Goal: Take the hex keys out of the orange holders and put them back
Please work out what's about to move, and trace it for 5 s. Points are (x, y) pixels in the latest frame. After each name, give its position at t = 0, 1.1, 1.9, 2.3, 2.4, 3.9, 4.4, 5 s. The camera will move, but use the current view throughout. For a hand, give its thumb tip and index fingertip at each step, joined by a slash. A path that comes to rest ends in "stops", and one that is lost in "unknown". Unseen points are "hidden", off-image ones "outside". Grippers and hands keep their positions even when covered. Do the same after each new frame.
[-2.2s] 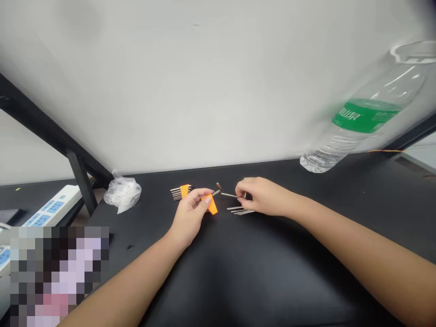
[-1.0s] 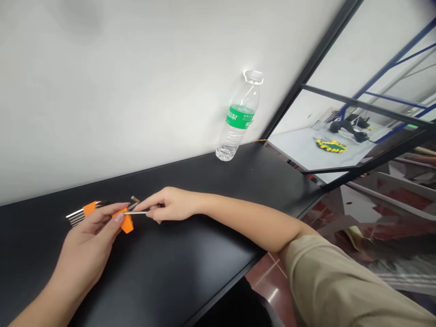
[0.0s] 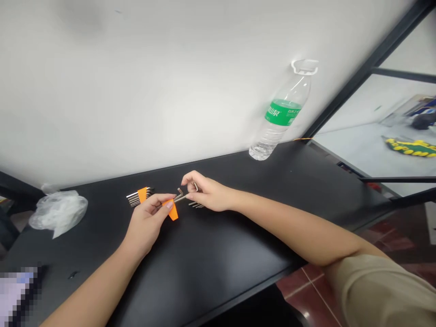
orange hex key holder: (172, 210) (172, 214) (178, 216) (177, 214) (179, 216) hidden hidden (166, 216)
large silver hex key: (184, 196) (179, 204) (175, 205) (178, 205) (180, 204) hidden hidden hidden
left hand: (175, 202)/(174, 197) (175, 206)/(175, 202) (179, 210)/(174, 208) (187, 221)/(183, 209) (188, 227)/(187, 209) unknown
right hand: (189, 197)/(183, 188) (187, 205)/(173, 197) (182, 208)/(180, 208) (179, 205)/(183, 205) (179, 205)/(185, 205) unknown

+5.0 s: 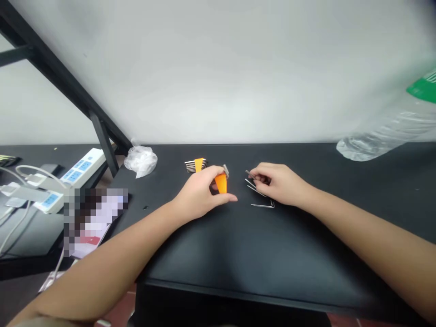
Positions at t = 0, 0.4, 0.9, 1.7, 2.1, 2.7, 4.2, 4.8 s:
orange hex key holder: (221, 183) (223, 189) (224, 193) (221, 188) (228, 198) (223, 192) (224, 190) (226, 185)
medium silver hex key: (253, 176) (239, 190) (238, 192) (234, 182) (235, 190) hidden hidden hidden
medium silver hex key: hidden hidden hidden hidden hidden (257, 188) (236, 189) (234, 184)
left hand: (238, 201)/(229, 177) (238, 208)/(226, 186) (241, 212)/(229, 189) (238, 206)/(225, 184) (240, 214)/(235, 190) (235, 208)/(231, 187) (238, 208)/(231, 182) (243, 200)/(232, 183)
right hand: (257, 183)/(250, 181) (246, 194)/(239, 197) (244, 195)/(242, 204) (243, 186)/(245, 186) (243, 191)/(247, 202) (256, 186)/(259, 193) (249, 190)/(247, 196) (237, 190)/(239, 194)

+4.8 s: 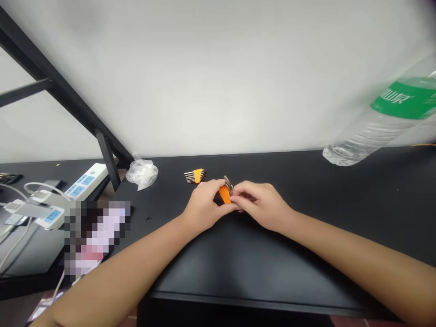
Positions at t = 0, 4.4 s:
orange hex key holder: (225, 194) (235, 208)
left hand: (241, 207)/(230, 192) (248, 197)/(239, 186)
right hand: (234, 198)/(237, 201) (277, 213)/(270, 208)

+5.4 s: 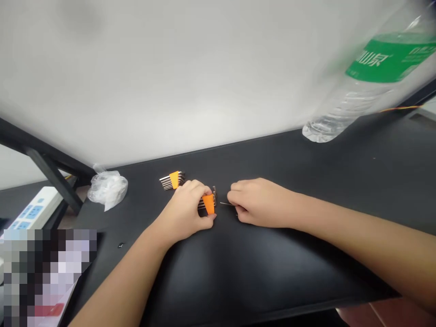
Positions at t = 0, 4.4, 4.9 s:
orange hex key holder: (209, 203) (219, 207) (221, 207)
left hand: (212, 216)/(213, 201) (226, 219)/(219, 202) (226, 220)/(219, 203)

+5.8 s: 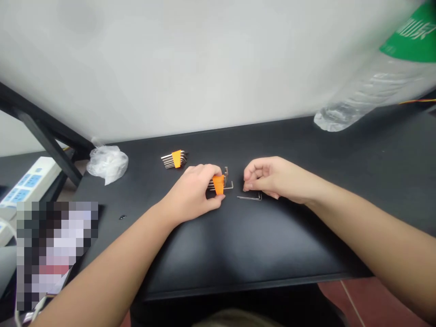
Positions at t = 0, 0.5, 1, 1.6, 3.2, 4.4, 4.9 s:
orange hex key holder: (218, 184) (219, 184) (218, 184) (219, 181) (242, 189) (228, 175) hidden
small silver hex key: (249, 197) (249, 197) (249, 197) (248, 194) (239, 185) (239, 166) hidden
left hand: (220, 196)/(222, 180) (223, 197)/(228, 175) (222, 197)/(221, 179) (223, 183)/(221, 173) (227, 192)/(246, 185) (235, 180)/(218, 160) unknown
right hand: (244, 187)/(248, 181) (243, 189)/(246, 183) (248, 188)/(245, 184) (257, 201)/(257, 202) (241, 182)/(242, 182) (245, 151)/(239, 154) unknown

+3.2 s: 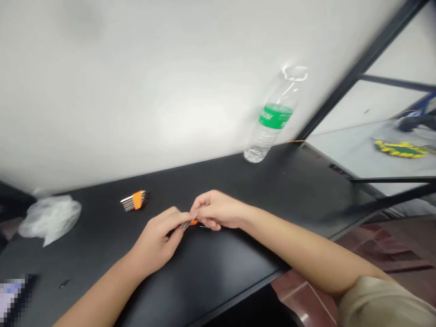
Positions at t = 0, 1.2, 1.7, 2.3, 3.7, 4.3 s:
orange hex key holder: (193, 222) (179, 212) outside hidden (162, 244) (158, 203)
small silver hex key: (193, 218) (181, 204) hidden hidden hidden hidden
tiny silver hex key: (205, 227) hidden hidden hidden hidden (172, 203)
left hand: (182, 226)/(196, 217) (182, 216)/(172, 201) unknown
right hand: (192, 216)/(195, 216) (180, 196)/(180, 197) unknown

